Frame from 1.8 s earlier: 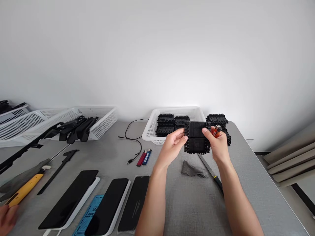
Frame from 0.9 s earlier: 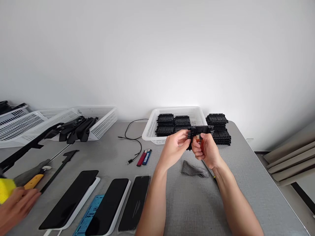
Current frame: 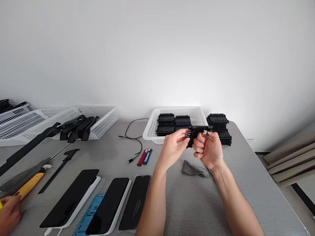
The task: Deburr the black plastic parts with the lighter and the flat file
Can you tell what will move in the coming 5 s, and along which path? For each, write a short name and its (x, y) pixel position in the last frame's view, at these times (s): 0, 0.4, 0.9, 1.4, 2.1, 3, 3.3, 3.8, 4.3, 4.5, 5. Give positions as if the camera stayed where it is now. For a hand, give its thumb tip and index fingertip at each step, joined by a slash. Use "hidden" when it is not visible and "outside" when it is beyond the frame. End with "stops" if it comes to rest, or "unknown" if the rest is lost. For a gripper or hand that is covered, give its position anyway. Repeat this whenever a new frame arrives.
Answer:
black plastic part: (198, 132) (189, 127) (193, 147) (195, 131) (198, 127) (200, 127) (190, 125) (190, 126) (188, 125) (181, 122) (180, 123)
orange lighter: (204, 138) (215, 139) (209, 132) (223, 131) (196, 147) (195, 145) (207, 141) (206, 140) (205, 142) (201, 149) (189, 159)
left hand: (190, 139)/(192, 131) (183, 132)/(182, 125) (187, 133)/(185, 130) (186, 134)/(185, 127) (187, 134)/(187, 124) (188, 135)/(188, 124) (182, 131)/(180, 123) (181, 132)/(179, 124) (179, 131)/(176, 123) (175, 129)/(170, 122) (173, 130)/(169, 124)
right hand: (205, 132)/(204, 142) (209, 128)/(211, 136) (201, 134)/(207, 134) (210, 127)/(218, 130) (193, 138)/(195, 148) (196, 134)/(197, 148) (204, 131)/(206, 144) (204, 133)/(205, 143) (204, 131)/(201, 144) (200, 143)/(197, 149) (190, 158)/(190, 159)

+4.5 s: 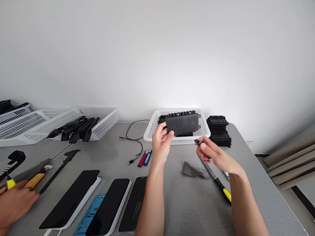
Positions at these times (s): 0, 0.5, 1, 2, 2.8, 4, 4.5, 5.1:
black plastic part: (182, 123) (181, 124) (183, 131) (186, 143) (194, 133) (187, 135) stops
orange lighter: (202, 148) (190, 159) (194, 160) stops
flat file with black and yellow handle: (214, 175) (214, 175) (212, 177) (208, 143) (223, 128) (195, 140) (201, 138) (196, 140)
left hand: (176, 130)/(172, 124) (174, 131)/(170, 125) (175, 136)/(171, 140) (175, 136)/(176, 145) (182, 133)/(179, 128) (180, 133)/(180, 130) stops
right hand: (200, 144)/(198, 149) (190, 159)/(190, 160) (218, 179)/(215, 170) (207, 139)/(206, 138) (210, 131)/(212, 125) (196, 139)/(207, 148) (200, 137)/(213, 146) (198, 138)/(212, 146)

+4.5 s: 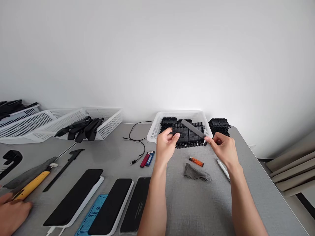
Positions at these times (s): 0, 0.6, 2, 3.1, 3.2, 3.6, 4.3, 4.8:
black plastic part: (188, 134) (189, 136) (187, 135) (190, 137) (192, 137) (189, 136) (192, 135) (195, 139)
flat file with black and yellow handle: (206, 138) (200, 140) (215, 132) (207, 138) (202, 140) (210, 136) (215, 137) (220, 138)
left hand: (182, 133)/(179, 132) (182, 134)/(181, 132) (181, 133)/(177, 131) (182, 134)/(180, 133) (183, 134)/(182, 134) (182, 134)/(179, 133) (190, 141)/(182, 131) (195, 144)/(193, 142)
right hand: (203, 138)/(215, 148) (201, 139)/(215, 147) (213, 133)/(224, 143) (205, 138)/(218, 148) (201, 140)/(216, 149) (210, 136)/(222, 146) (205, 134)/(211, 135) (205, 137)/(213, 138)

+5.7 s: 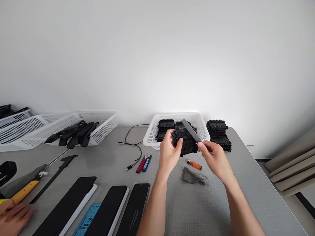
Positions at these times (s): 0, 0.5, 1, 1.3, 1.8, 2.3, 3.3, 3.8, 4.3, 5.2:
black plastic part: (186, 142) (186, 143) (183, 142) (183, 142) (183, 142) (182, 142) (190, 145) (188, 142) (189, 144) (191, 146)
flat file with black and yellow handle: (200, 142) (199, 143) (199, 143) (198, 143) (194, 146) (197, 143) (215, 142) (208, 139) (198, 147) (201, 149)
left hand: (182, 138)/(178, 133) (182, 140)/(178, 133) (180, 139)/(175, 133) (180, 139)/(175, 133) (180, 139)/(175, 133) (180, 139)/(173, 134) (185, 141)/(181, 138) (183, 139)/(180, 136) (184, 140)/(182, 137) (187, 141)/(184, 141)
right hand: (199, 143)/(200, 154) (197, 142)/(204, 156) (197, 142)/(203, 156) (196, 143)/(202, 157) (194, 144)/(200, 157) (196, 142)/(202, 156) (203, 138)/(206, 144) (207, 138)/(207, 133) (196, 144)/(206, 129) (198, 143)/(208, 132)

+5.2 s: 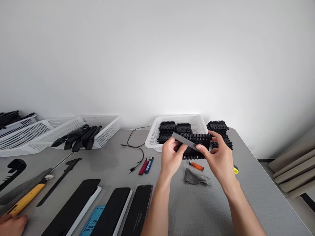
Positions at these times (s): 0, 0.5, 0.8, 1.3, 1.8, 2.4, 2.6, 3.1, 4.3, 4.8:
black plastic part: (192, 146) (193, 148) (186, 145) (185, 145) (183, 144) (193, 152) (191, 154) (186, 146) stops
flat file with black and yellow handle: (202, 149) (203, 149) (212, 143) (213, 140) (216, 139) (218, 145) (214, 145) (200, 147) (202, 146) (211, 141)
left hand: (188, 142)/(185, 142) (188, 143)/(185, 140) (182, 142)/(178, 139) (181, 142)/(176, 138) (179, 142)/(168, 140) (193, 151)/(191, 142) (190, 147)/(188, 141) (183, 143)/(179, 138) (183, 143)/(177, 139) (182, 143)/(175, 139)
right hand: (199, 144)/(208, 133) (199, 144)/(210, 132) (209, 139)/(219, 130) (210, 137)/(217, 132) (212, 135)/(212, 137) (205, 140)/(207, 145) (200, 144)/(201, 144) (202, 143)/(200, 139) (202, 141)/(206, 146) (209, 137)/(211, 142)

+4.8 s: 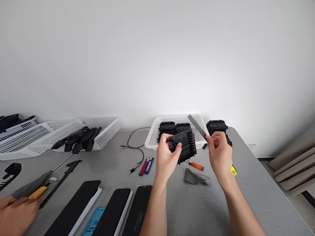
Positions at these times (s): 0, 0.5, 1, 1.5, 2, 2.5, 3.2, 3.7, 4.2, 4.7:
black plastic part: (183, 146) (187, 156) (192, 140) (191, 140) (188, 138) (184, 132) (184, 134) (183, 134) (180, 133) (180, 134)
flat file with black and yellow handle: (209, 140) (207, 150) (218, 142) (217, 142) (219, 136) (197, 146) (194, 148) (194, 147) (199, 149) (195, 149)
left hand: (180, 143)/(174, 139) (187, 156)/(173, 156) (176, 139)/(184, 139) (187, 142)/(189, 134) (179, 138)/(182, 131) (180, 139)/(179, 127) (180, 140)/(179, 128) (180, 142)/(178, 129) (176, 140)/(175, 127) (174, 141)/(175, 128)
right hand: (207, 136)/(210, 141) (200, 140)/(193, 141) (204, 137)/(206, 134) (204, 137)/(206, 136) (214, 132)/(211, 139) (193, 144)/(202, 156) (190, 145)/(200, 158) (189, 145)/(200, 158) (194, 146)/(206, 157) (190, 146)/(202, 159)

